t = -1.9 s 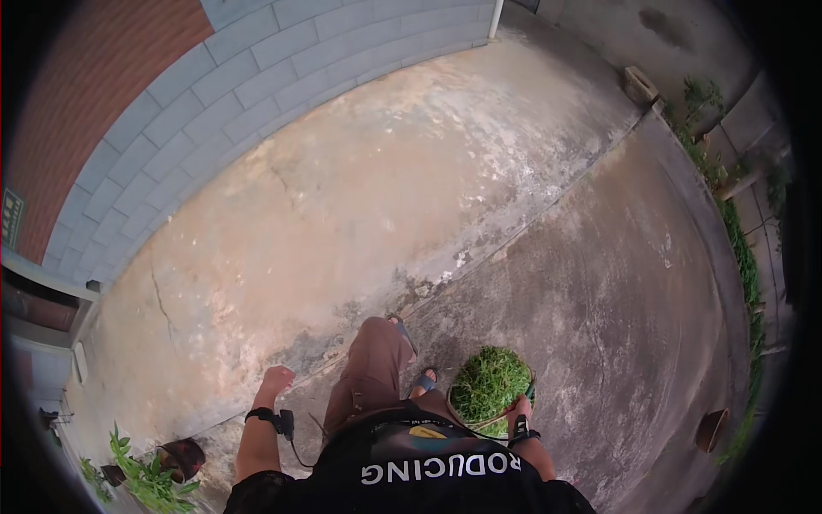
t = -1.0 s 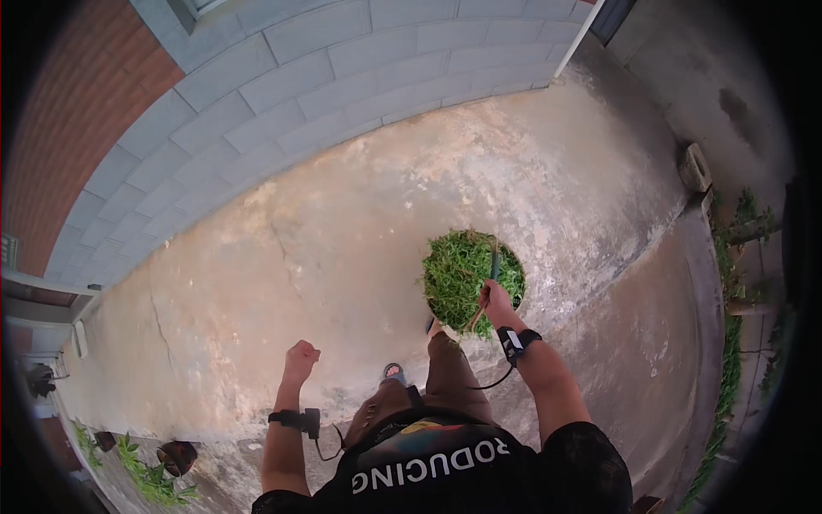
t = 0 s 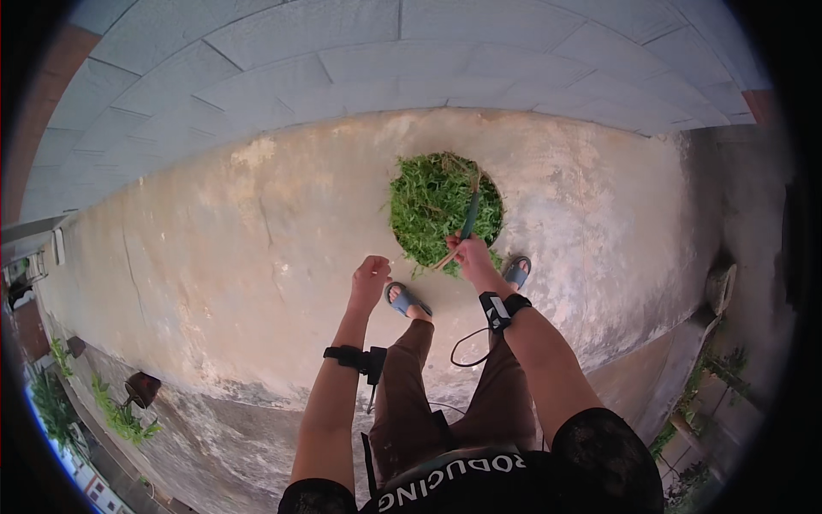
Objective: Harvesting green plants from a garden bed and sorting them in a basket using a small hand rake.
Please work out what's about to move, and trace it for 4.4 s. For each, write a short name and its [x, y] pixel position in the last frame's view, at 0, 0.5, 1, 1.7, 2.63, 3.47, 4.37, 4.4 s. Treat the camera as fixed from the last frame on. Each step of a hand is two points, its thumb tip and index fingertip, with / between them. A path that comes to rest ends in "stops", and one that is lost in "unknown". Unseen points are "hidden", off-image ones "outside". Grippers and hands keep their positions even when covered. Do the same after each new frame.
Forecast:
green woven basket with handle: [446, 211] [455, 204] [462, 193] [431, 194] [399, 205] stops
bunch of leafy greens: hidden [455, 208] [498, 227] [517, 164] [482, 147] stops
left hand: [386, 267]/[384, 263] [440, 230]/[439, 228] [465, 219]/[460, 231] [415, 226]/[411, 240] [379, 243]/[373, 261] stops
right hand: [456, 246]/[455, 237] [441, 247]/[458, 212] [506, 241]/[511, 228] [535, 149]/[537, 147] [508, 127]/[509, 128] [538, 140]/[549, 132] [513, 181]/[522, 171] [506, 177]/[514, 167]

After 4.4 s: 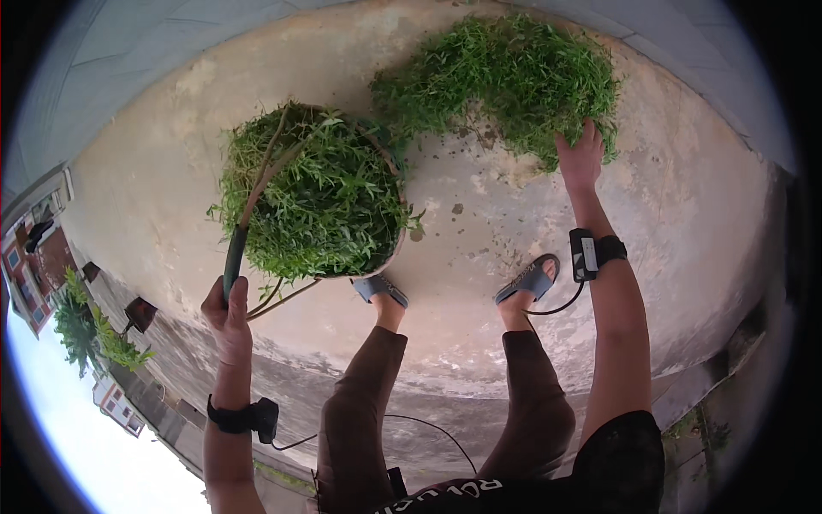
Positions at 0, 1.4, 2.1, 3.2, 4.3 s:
bunch of leafy greens: [511, 85] [519, 66] [519, 66] hidden hidden
bunch of leafy greens: hidden [538, 188] [650, 123] [556, 76] [556, 76]
bunch of leafy greens: hidden hidden hidden [444, 62] [377, 47]
right hand: [553, 139]/[572, 125] [618, 222]/[618, 209] [703, 140]/[710, 136] [431, 26]/[463, 23] [483, 60]/[501, 44]

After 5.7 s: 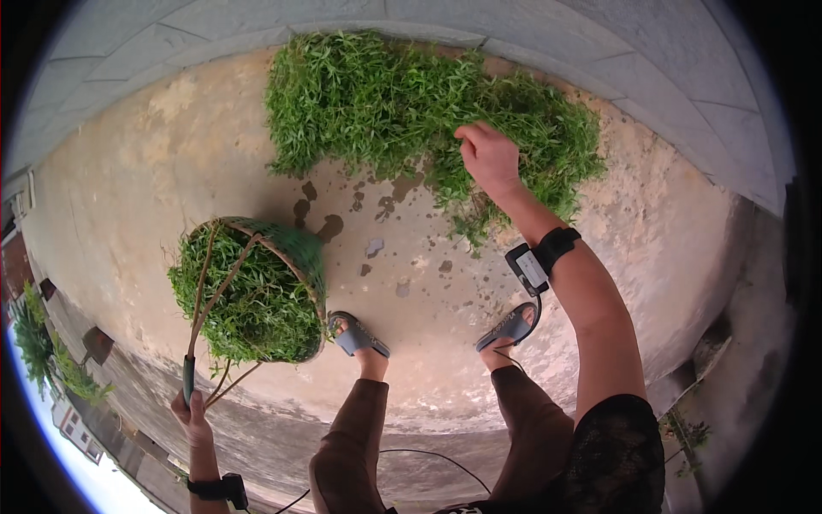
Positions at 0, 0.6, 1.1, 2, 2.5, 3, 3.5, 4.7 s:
thin plant stem: [456, 132] [466, 83] [567, 95] [701, 372] hidden hidden hidden hidden
left hand: [193, 391]/[196, 406] [189, 392]/[192, 400] [195, 375]/[196, 394] [275, 496]/[273, 487] outside outside outside outside
right hand: [468, 136]/[463, 131] [472, 81]/[471, 78] [585, 103]/[586, 101] [710, 374]/[703, 371] unknown

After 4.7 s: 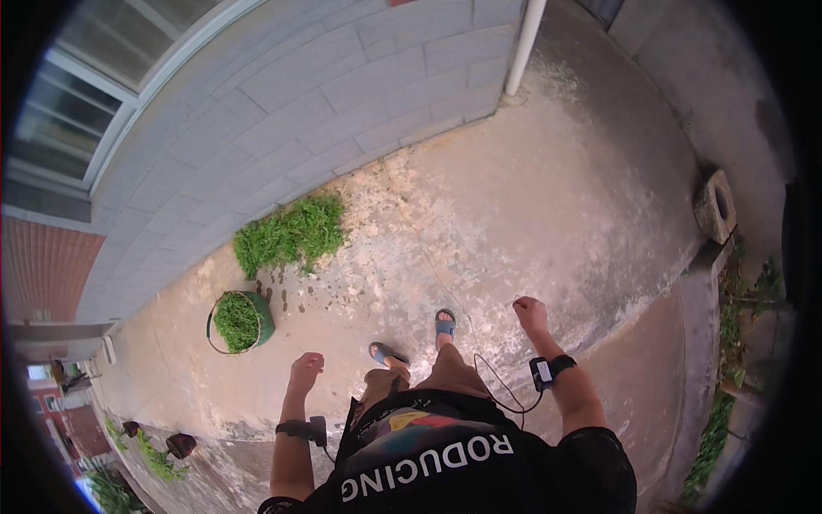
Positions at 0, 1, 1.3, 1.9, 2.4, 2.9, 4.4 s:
green woven basket with handle: [240, 321] [240, 321] [240, 321] [240, 321] [238, 321] [217, 328] [191, 324]
bunch of leafy greens: hidden hidden hidden hidden hidden [246, 339] [233, 257]
left hand: [323, 360]/[322, 358] [260, 413]/[268, 410] [222, 433]/[232, 438] [207, 386]/[214, 388] [215, 338]/[220, 339] [186, 337]/[192, 341] [167, 334]/[173, 335]
right hand: [514, 306]/[514, 305] [253, 402]/[253, 396] [266, 385]/[271, 382] [257, 352]/[261, 353] [254, 337]/[259, 339] [214, 346]/[212, 323] [196, 261]/[210, 256]

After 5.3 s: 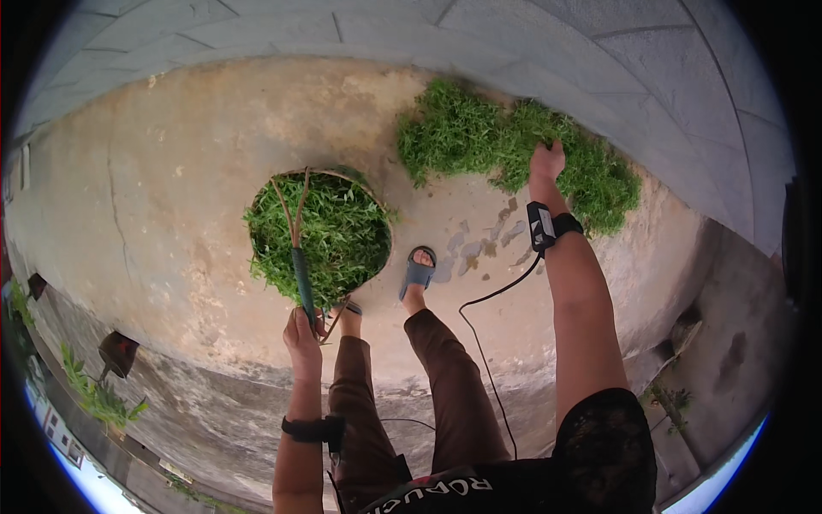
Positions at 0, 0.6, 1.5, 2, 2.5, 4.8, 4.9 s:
green woven basket with handle: [320, 236] [326, 235] [315, 237] [305, 239] [307, 252] [406, 259] [405, 260]
bunch of leafy greens: hidden hidden [323, 233] [415, 215] [408, 102] [362, 101] [362, 101]
left hand: [297, 309]/[318, 317] [294, 308]/[315, 315] [300, 310]/[320, 320] [276, 318]/[299, 325] [273, 325]/[295, 333] [384, 326]/[392, 336] [387, 326]/[395, 336]
right hand: [541, 142]/[546, 140] [476, 175]/[477, 168] [331, 249]/[322, 234] [444, 234]/[446, 205] [419, 104]/[436, 97] [582, 262]/[583, 258] [582, 257]/[582, 254]

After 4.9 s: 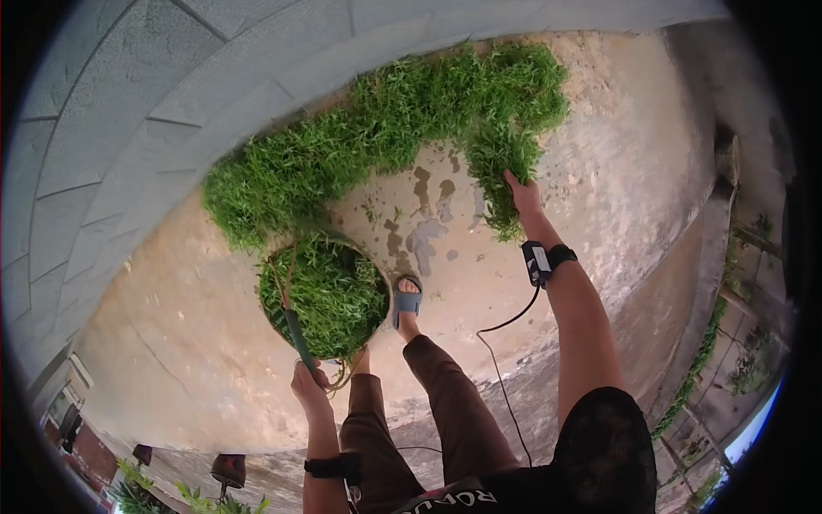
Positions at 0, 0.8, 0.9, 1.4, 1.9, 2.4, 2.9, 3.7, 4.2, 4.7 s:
green woven basket with handle: [325, 296] [326, 294] [329, 291] [316, 302] [297, 310] [286, 321] [274, 331] [247, 347] [241, 352] [236, 372]
bunch of leafy greens: [501, 164] [459, 164] [459, 164] [459, 164] [459, 164] hidden hidden hidden hidden hidden
bunch of leafy greens: hidden hidden hidden [324, 290] [339, 300] [386, 209] [342, 230] [342, 230] [342, 230] hidden
bunch of leafy greens: hidden hidden hidden hidden hidden hidden hidden [304, 325] [277, 353] [314, 256]
left hand: [298, 362]/[317, 366] [316, 372]/[334, 375] [323, 366]/[341, 370] [329, 367]/[350, 370] [291, 379]/[311, 380] [275, 389]/[295, 390] [269, 399]/[291, 401] [263, 416]/[288, 419] [243, 408]/[262, 408] [237, 419]/[253, 417]
right hand: [505, 176]/[509, 172] [426, 218]/[428, 204] [423, 234]/[422, 222] [328, 299]/[315, 280] [381, 300]/[376, 283] [414, 210]/[424, 186] [355, 275]/[343, 258] [327, 359]/[306, 343] [315, 354]/[306, 334] [335, 265]/[341, 246]

